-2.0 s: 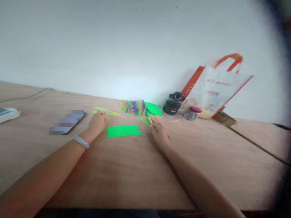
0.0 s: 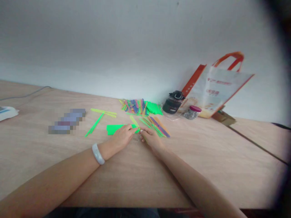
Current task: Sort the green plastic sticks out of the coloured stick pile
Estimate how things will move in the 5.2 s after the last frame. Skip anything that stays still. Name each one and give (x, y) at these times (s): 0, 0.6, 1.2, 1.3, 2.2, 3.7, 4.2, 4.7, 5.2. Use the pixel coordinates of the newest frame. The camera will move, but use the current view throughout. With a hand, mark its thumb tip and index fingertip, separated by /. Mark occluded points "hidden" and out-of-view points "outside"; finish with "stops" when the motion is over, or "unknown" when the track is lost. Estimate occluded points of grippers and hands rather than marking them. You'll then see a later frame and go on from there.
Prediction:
yellow propeller blade: (137, 126) (137, 127) (124, 116) (112, 112) (104, 113) hidden hidden hidden hidden
green plastic stick: (124, 134) (123, 135) hidden hidden (94, 127) hidden hidden hidden hidden
green propeller blade: hidden hidden hidden hidden (150, 125) (138, 127) (137, 128) (110, 113) (103, 113)
green plastic stick: hidden hidden hidden hidden (124, 132) (124, 134) (122, 135) (106, 131) (92, 128)
left hand: (134, 133)/(137, 130) (133, 132)/(136, 132) (119, 122)/(123, 118) (109, 118)/(112, 114) (129, 133)/(130, 131) (133, 133)/(136, 131) (132, 133)/(136, 132) (107, 117)/(108, 115) (98, 120)/(98, 120)
right hand: (141, 131)/(136, 128) (139, 133)/(134, 130) (144, 126)/(141, 123) (146, 125)/(142, 125) (151, 128)/(150, 127) (141, 131)/(136, 129) (140, 133)/(134, 130) (145, 126)/(143, 123) (147, 126)/(144, 123)

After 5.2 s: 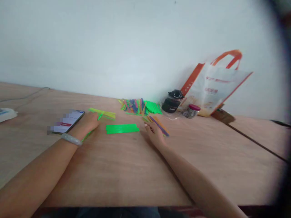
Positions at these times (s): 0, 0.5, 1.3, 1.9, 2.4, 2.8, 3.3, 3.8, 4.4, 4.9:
green plastic stick: (91, 128) (93, 127) (96, 124) hidden hidden hidden hidden hidden hidden hidden
green propeller blade: hidden hidden hidden (151, 124) (152, 124) (147, 124) (138, 129) (135, 127) (112, 110) (104, 111)
left hand: (97, 120)/(97, 120) (102, 117)/(100, 116) (130, 136)/(129, 136) (134, 135)/(133, 135) (133, 136)/(136, 134) (133, 132)/(137, 130) (132, 130)/(134, 130) (131, 130)/(133, 131) (110, 117)/(113, 114) (101, 116)/(101, 115)
right hand: (146, 125)/(143, 123) (156, 122)/(154, 121) (155, 126)/(154, 127) (155, 126)/(155, 127) (156, 125)/(155, 125) (149, 125)/(146, 124) (139, 129)/(136, 130) (137, 132)/(133, 132) (144, 125)/(141, 123) (154, 125)/(152, 124)

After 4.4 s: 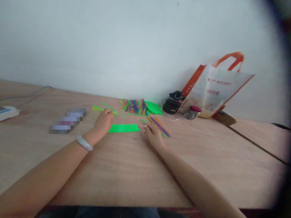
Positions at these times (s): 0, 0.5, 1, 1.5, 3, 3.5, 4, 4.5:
green propeller blade: (114, 110) (105, 111) (105, 111) hidden hidden hidden hidden hidden
yellow propeller blade: hidden hidden (151, 126) (151, 127) (139, 129) (130, 121) (105, 111) (104, 111)
left hand: (111, 117)/(114, 114) (103, 116)/(102, 115) (132, 135)/(131, 135) (135, 137)/(133, 137) (131, 132)/(136, 131) (127, 126)/(130, 125) (103, 115)/(102, 113) (111, 116)/(110, 114)
right hand: (145, 125)/(142, 124) (155, 126)/(153, 124) (153, 129)/(152, 128) (153, 129)/(152, 129) (140, 131)/(136, 133) (142, 128)/(138, 124) (155, 128)/(153, 125) (156, 128)/(155, 128)

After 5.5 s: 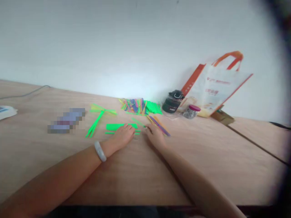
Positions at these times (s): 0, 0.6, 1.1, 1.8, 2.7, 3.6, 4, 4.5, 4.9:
green propeller blade: (144, 125) (138, 128) (137, 126) (111, 109) (104, 109) hidden hidden hidden hidden
green plastic stick: (123, 134) (122, 134) (122, 135) (98, 122) (95, 124) hidden hidden hidden hidden
orange propeller blade: hidden (155, 125) (155, 125) (155, 125) (153, 123) (141, 126) (139, 125) (138, 125) (123, 115)
green plastic stick: hidden hidden hidden (126, 131) (126, 132) (125, 132) (124, 132) (123, 133) (115, 130)
left hand: (134, 134)/(133, 133) (133, 131)/(135, 130) (132, 130)/(135, 130) (109, 118)/(112, 116) (134, 135)/(134, 134) (135, 131)/(140, 127) (133, 130)/(138, 128) (133, 131)/(138, 129) (122, 122)/(125, 118)
right hand: (148, 129)/(144, 127) (141, 131)/(135, 127) (139, 132)/(134, 127) (151, 125)/(148, 121) (152, 126)/(153, 126) (143, 126)/(142, 131) (142, 129)/(138, 128) (141, 130)/(136, 127) (146, 126)/(143, 122)

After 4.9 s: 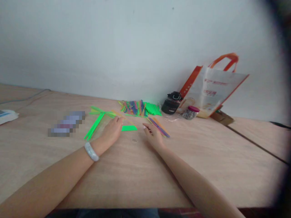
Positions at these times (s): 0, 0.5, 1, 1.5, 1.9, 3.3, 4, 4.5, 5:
orange propeller blade: (122, 117) (105, 113) (104, 113) hidden hidden hidden hidden hidden hidden
green plastic stick: (114, 132) (104, 130) (95, 127) hidden hidden hidden hidden hidden hidden
blue propeller blade: (158, 127) (156, 125) (155, 125) (146, 128) (138, 128) (136, 128) (107, 113) stops
green plastic stick: hidden hidden (121, 130) (121, 135) (121, 135) (120, 136) (107, 131) (98, 128) (98, 128)
left hand: (121, 124)/(124, 120) (107, 118)/(107, 116) (128, 133)/(128, 134) (132, 135)/(131, 133) (132, 133)/(134, 132) (129, 133)/(134, 132) (106, 119)/(105, 117) (123, 128)/(123, 125) (126, 134)/(127, 133)
right hand: (145, 127)/(142, 124) (157, 127)/(158, 126) (158, 128)/(157, 127) (147, 130)/(144, 128) (142, 132)/(137, 130) (139, 133)/(133, 130) (158, 128)/(158, 128) stops

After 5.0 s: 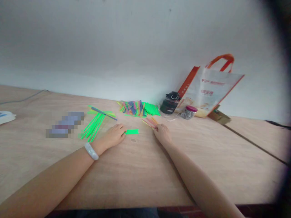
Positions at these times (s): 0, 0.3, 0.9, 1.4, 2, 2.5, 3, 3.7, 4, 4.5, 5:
pink propeller blade: (153, 126) (153, 125) (141, 124) (136, 126) (136, 127) (131, 125) (107, 115) stops
green plastic stick: hidden (122, 134) (121, 136) (120, 136) (120, 137) hidden hidden (98, 130) stops
yellow propeller blade: (151, 126) (151, 126) (151, 126) (151, 126) (151, 126) (151, 126) (150, 126) (147, 126) (136, 127) stops
green plastic stick: hidden hidden hidden hidden hidden hidden (123, 134) (122, 138) (122, 137) (121, 137) (118, 138)
left hand: (125, 134)/(126, 133) (130, 137)/(129, 134) (134, 133)/(135, 132) (131, 131)/(135, 129) (129, 132)/(133, 131) (126, 130)/(128, 131) (108, 119)/(106, 117) (132, 138)/(132, 139) (133, 134)/(136, 133) (131, 133)/(135, 132) (130, 133)/(134, 132)
right hand: (156, 129)/(155, 129) (157, 127)/(155, 128) (145, 129)/(141, 125) (139, 131)/(134, 129) (139, 133)/(134, 129) (137, 131)/(133, 126) (154, 129)/(154, 129) (151, 130)/(150, 131) (143, 132)/(138, 132) (140, 132)/(134, 131) (140, 134)/(134, 131)

